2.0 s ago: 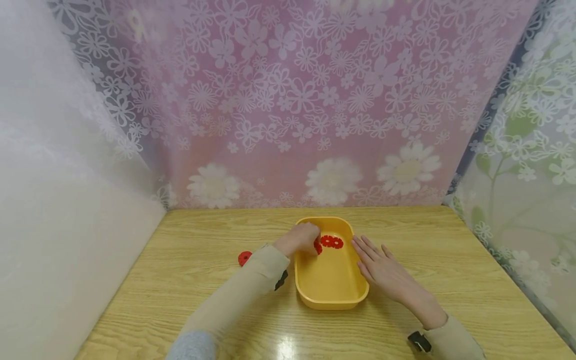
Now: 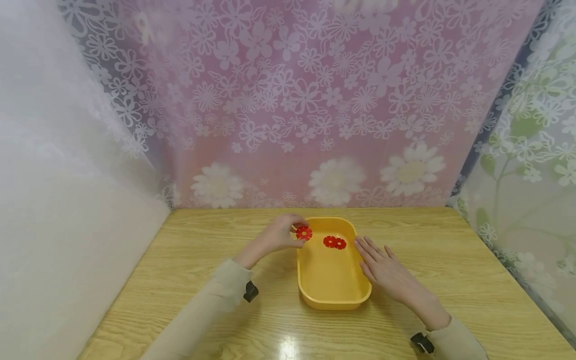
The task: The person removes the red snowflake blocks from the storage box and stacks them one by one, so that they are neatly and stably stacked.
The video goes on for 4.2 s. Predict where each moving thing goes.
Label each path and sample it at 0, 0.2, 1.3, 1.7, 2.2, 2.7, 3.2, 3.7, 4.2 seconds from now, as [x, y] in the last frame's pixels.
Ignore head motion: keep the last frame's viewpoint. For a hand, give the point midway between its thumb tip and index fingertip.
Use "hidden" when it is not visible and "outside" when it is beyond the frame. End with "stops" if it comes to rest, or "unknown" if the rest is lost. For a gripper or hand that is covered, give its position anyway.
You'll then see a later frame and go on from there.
red snowflake block: [304, 233] [294, 232] [245, 247] [245, 254] [247, 256] stops
left hand: [316, 234] [306, 234] [258, 247] [258, 254] [260, 256] [260, 256] [260, 241] [290, 228] [321, 222]

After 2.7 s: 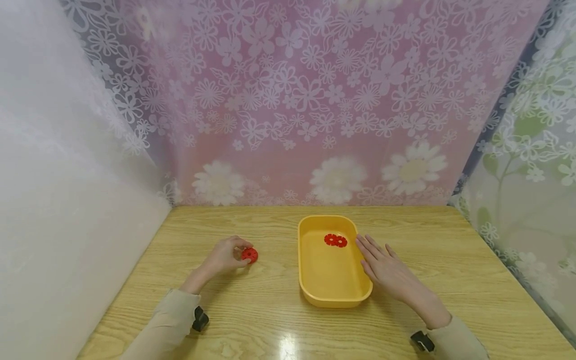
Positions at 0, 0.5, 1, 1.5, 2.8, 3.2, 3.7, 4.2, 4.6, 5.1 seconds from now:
red snowflake block: [330, 240] [330, 240] [330, 240] [330, 240] hidden [333, 248] [335, 242] [333, 237] [320, 234] [293, 231]
left hand: [261, 254] [261, 239] [291, 226] [322, 220] unknown

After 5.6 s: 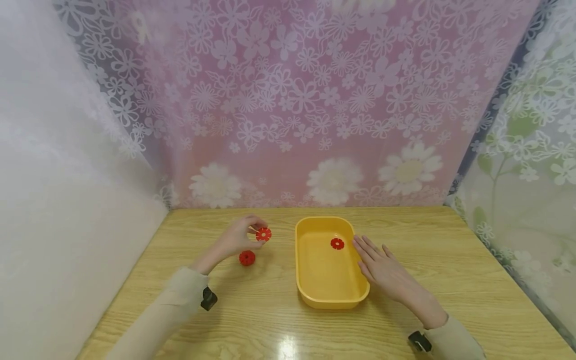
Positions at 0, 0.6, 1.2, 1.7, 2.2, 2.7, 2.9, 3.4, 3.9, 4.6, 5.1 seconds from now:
red snowflake block: [264, 234] [246, 245] [245, 255] stops
left hand: [277, 235] [258, 245] [257, 256] [257, 256] [259, 249] [271, 236] [283, 231] [315, 224] [340, 227] [350, 244] [349, 250]

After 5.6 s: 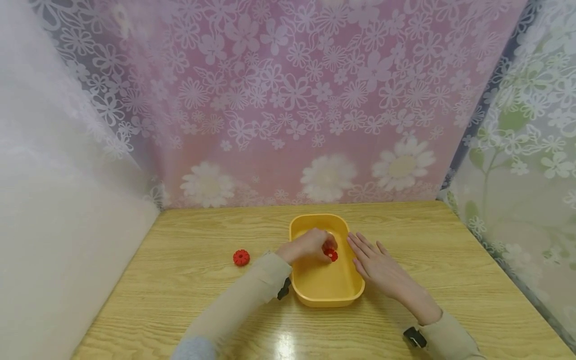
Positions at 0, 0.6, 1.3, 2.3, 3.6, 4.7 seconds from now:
red snowflake block: [330, 254] [331, 254] [325, 241] [279, 236] [241, 252] [241, 256]
left hand: [342, 254] [341, 254] [336, 242] [291, 237] [253, 252] [252, 256]

